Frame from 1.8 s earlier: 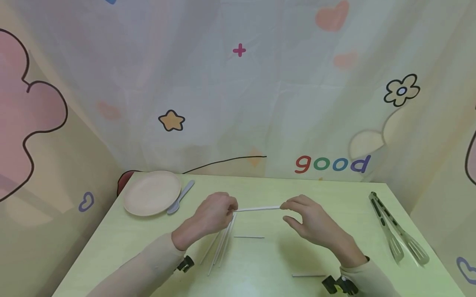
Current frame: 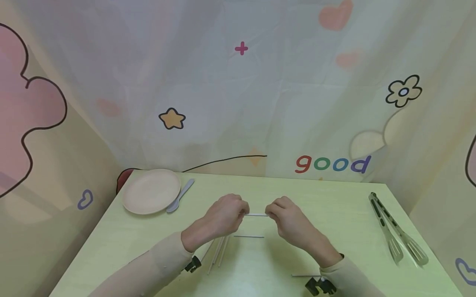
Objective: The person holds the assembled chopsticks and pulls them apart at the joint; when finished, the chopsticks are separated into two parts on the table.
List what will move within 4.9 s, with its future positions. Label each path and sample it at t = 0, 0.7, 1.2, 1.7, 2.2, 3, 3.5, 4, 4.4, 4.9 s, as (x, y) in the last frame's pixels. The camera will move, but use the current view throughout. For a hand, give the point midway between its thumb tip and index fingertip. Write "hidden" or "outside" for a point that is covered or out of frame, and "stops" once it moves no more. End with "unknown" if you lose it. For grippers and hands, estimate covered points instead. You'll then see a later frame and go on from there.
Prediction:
thin white chopstick tip section: (245, 214) (247, 209) (248, 209) (213, 196) (228, 205) (240, 212) (244, 216) (247, 220) (249, 223) (250, 227)
white chopstick handle section: (270, 215) (272, 211) (274, 211) (321, 201) (310, 207) (309, 217) (308, 227) (308, 234) (306, 239) (306, 243)
left hand: (247, 210) (247, 205) (249, 205) (216, 195) (228, 201) (238, 208) (242, 212) (246, 215) (248, 217) (250, 221)
right hand: (268, 210) (272, 206) (275, 206) (313, 200) (305, 203) (306, 213) (304, 223) (304, 228) (302, 233) (301, 236)

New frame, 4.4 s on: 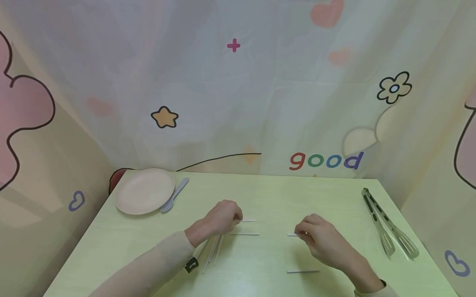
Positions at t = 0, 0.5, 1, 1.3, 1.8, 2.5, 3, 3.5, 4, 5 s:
thin white chopstick tip section: (244, 221) (245, 225) (245, 229) (246, 231) stops
white chopstick handle section: (300, 235) (300, 240) (300, 241) (300, 244) (301, 245) (301, 248) (301, 253) (300, 254) (299, 258) (300, 265)
left hand: (243, 216) (245, 219) (246, 222) (246, 224) (246, 224) (246, 225) (246, 225) (246, 225) (244, 224) (216, 223)
right hand: (296, 230) (295, 233) (294, 236) (294, 239) (295, 239) (295, 242) (295, 246) (294, 247) (293, 250) (294, 256)

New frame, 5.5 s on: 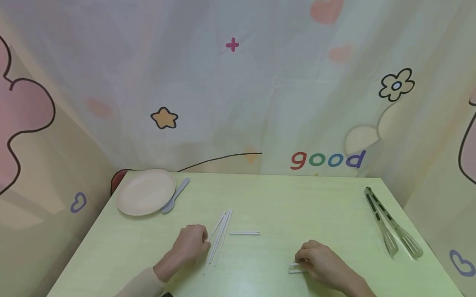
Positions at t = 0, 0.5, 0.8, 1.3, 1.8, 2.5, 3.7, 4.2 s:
thin white chopstick tip section: (204, 249) (203, 247) (203, 247) (199, 242) (197, 235) (201, 224) (212, 222) (220, 219)
white chopstick handle section: (219, 224) (218, 224) (217, 224) (215, 220) (215, 213) (221, 206) (234, 210) (243, 211)
left hand: (212, 235) (212, 235) (210, 235) (207, 230) (205, 224) (208, 216) (218, 217) (223, 215)
right hand: (296, 256) (296, 257) (296, 258) (296, 260) (295, 258) (295, 242) (292, 232) (290, 225)

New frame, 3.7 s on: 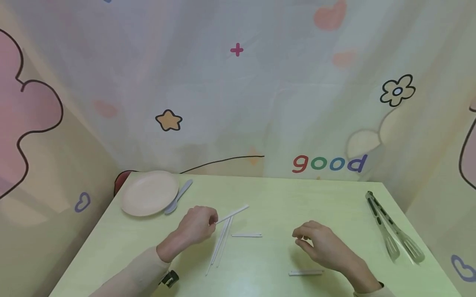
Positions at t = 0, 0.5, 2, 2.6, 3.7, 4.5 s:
thin white chopstick tip section: (214, 224) (223, 221) (237, 214) (246, 209) stops
white chopstick handle section: (237, 212) (246, 213) (260, 212) (271, 211) stops
left hand: (220, 218) (226, 216) (236, 210) (247, 206) (254, 207) (250, 208)
right hand: (293, 235) (292, 227) (280, 209) (272, 206) stops

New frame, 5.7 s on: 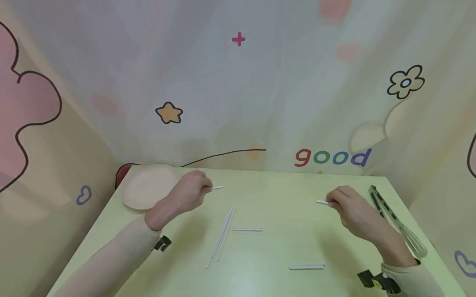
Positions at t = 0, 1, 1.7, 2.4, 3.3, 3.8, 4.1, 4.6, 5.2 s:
thin white chopstick tip section: hidden (230, 196) (234, 196) (239, 198) (244, 207) (246, 212) (247, 214) (249, 217) (249, 221)
white chopstick handle section: hidden (309, 218) (308, 224) (307, 232) (306, 243) (305, 247) (306, 250) (305, 253) (305, 256)

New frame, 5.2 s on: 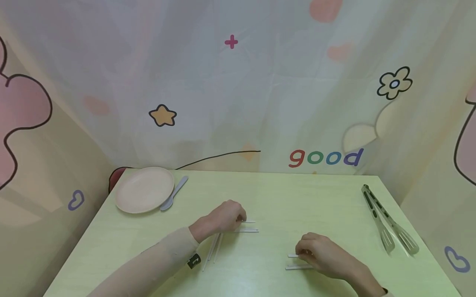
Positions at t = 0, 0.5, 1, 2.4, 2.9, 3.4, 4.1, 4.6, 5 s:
left hand: (246, 216) (245, 219) (247, 220) (246, 222) (243, 219) (234, 220) (219, 232) (216, 240) (215, 245)

